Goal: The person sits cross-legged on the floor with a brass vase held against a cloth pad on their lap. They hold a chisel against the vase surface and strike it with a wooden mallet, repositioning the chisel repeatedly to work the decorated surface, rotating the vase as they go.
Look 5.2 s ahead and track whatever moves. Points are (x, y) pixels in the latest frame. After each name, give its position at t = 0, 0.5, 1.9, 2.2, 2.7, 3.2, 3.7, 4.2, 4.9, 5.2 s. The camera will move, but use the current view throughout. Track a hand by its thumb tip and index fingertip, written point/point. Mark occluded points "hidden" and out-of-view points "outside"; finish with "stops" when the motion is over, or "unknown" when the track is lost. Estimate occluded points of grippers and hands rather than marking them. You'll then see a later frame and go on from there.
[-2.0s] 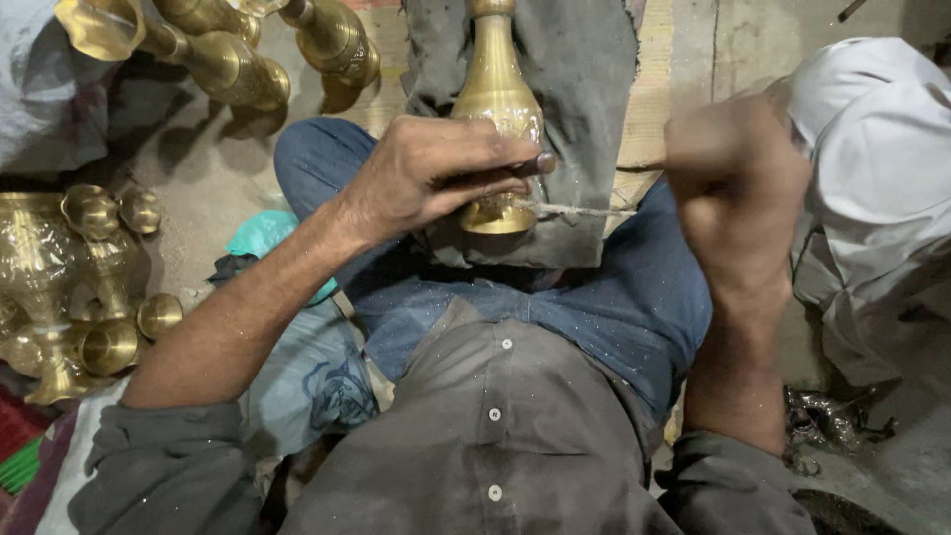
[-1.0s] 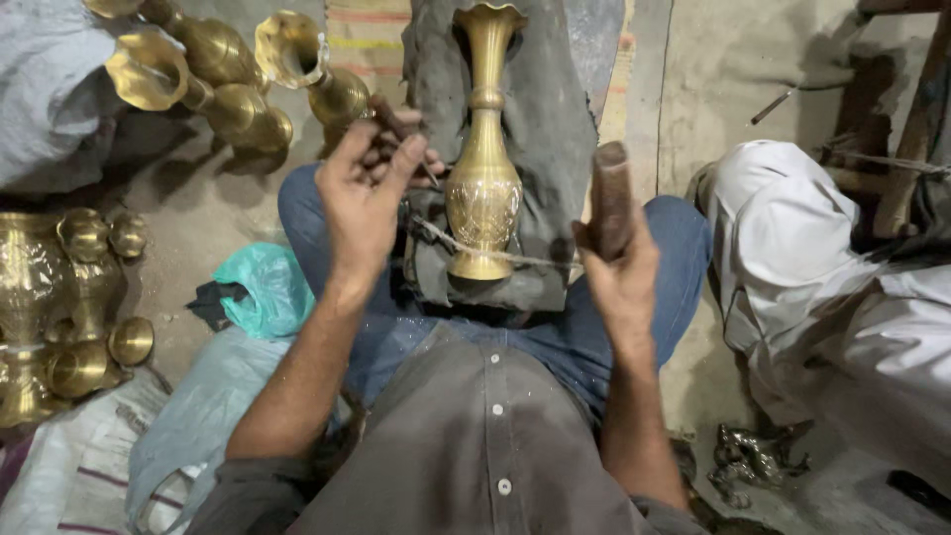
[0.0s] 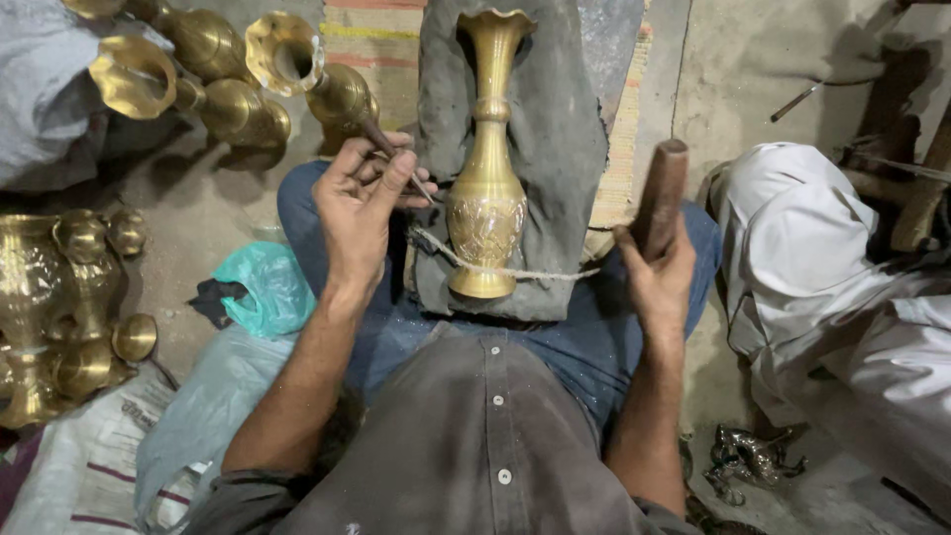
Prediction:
small metal chisel: (397, 160) (486, 124) (534, 160) (537, 155) (537, 155) (538, 161) (538, 170) (540, 175) (535, 188) (530, 195)
wooden stick mallet: (660, 205) (602, 193) (643, 155) (646, 153) (679, 147) (621, 174) (638, 174) (689, 157) (655, 197) (626, 205)
left hand: (409, 157)/(406, 137) (500, 151)/(499, 111) (529, 193)/(536, 144) (528, 187)/(534, 139) (529, 188)/(533, 142) (529, 193)/(537, 152) (527, 198)/(536, 158) (531, 203)/(539, 161) (526, 216)/(541, 177) (521, 222)/(542, 183)
right hand: (618, 229)/(643, 212) (568, 216)/(593, 203) (640, 176)/(658, 157) (657, 183)/(668, 166) (638, 188)/(665, 148) (626, 195)/(644, 183) (645, 208)/(657, 185) (630, 194)/(656, 186) (627, 209)/(639, 205) (635, 218)/(644, 203)

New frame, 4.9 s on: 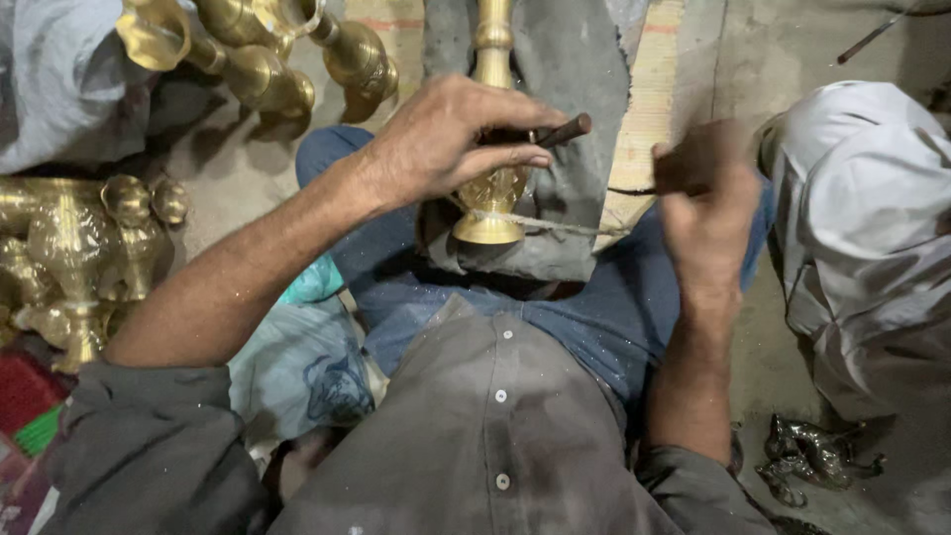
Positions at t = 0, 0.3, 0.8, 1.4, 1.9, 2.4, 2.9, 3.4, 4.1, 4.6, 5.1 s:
small metal chisel: (553, 135) (548, 143) (546, 149) (537, 157) (530, 162) (493, 141) (472, 110) (464, 129) (477, 116) hidden hidden
wooden stick mallet: (692, 146) (659, 156) (666, 154) (671, 166) (648, 168) (653, 154) (642, 110) (613, 35) (641, 32) (673, 74) (681, 92)
left hand: (544, 167)/(560, 123) (538, 173)/(560, 129) (534, 179)/(560, 138) (529, 185)/(556, 144) (516, 189)/(545, 150) (495, 161)/(518, 128) (495, 134)/(477, 94) (491, 142)/(472, 112) (501, 136)/(476, 115) (493, 157)/(475, 118) (495, 152)/(472, 121)
right hand: (661, 162)/(674, 156) (670, 171)/(678, 149) (673, 156)/(691, 158) (668, 178)/(671, 159) (663, 177)/(669, 160) (660, 168)/(675, 152) (637, 119)/(647, 89) (677, 17)/outside (658, 55)/(687, 31) (679, 68)/(679, 50) (690, 86)/(680, 67)

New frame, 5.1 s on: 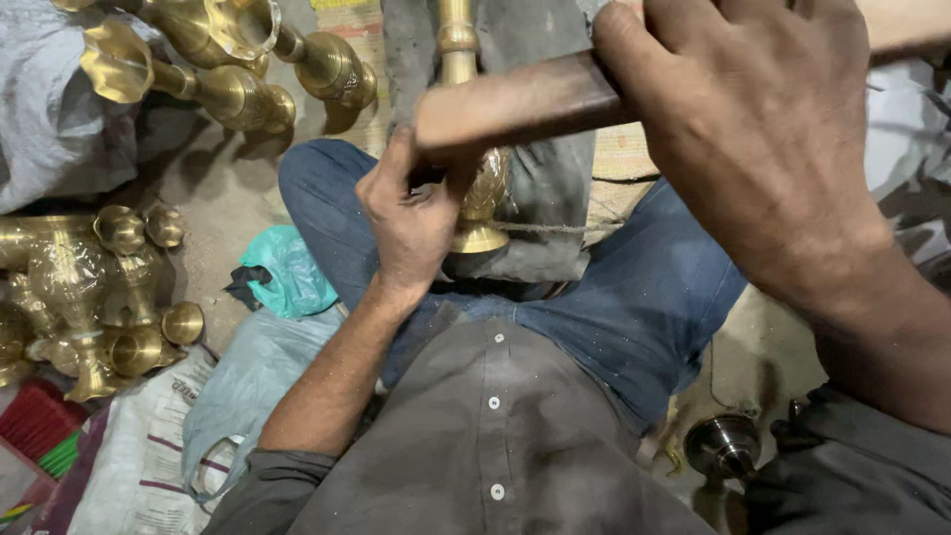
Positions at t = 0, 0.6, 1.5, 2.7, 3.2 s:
wooden stick mallet: (654, 77) (652, 91) (673, 104) (659, 164) (686, 131)
left hand: (474, 153)/(447, 124) (483, 171)/(455, 140) (488, 176)/(465, 142) (502, 181)/(492, 154) (494, 184)/(471, 146)
right hand: (664, 70)/(650, 51) (646, 94)/(651, 71) (674, 86)/(680, 88) (659, 127)/(681, 111) (685, 101)/(691, 111)

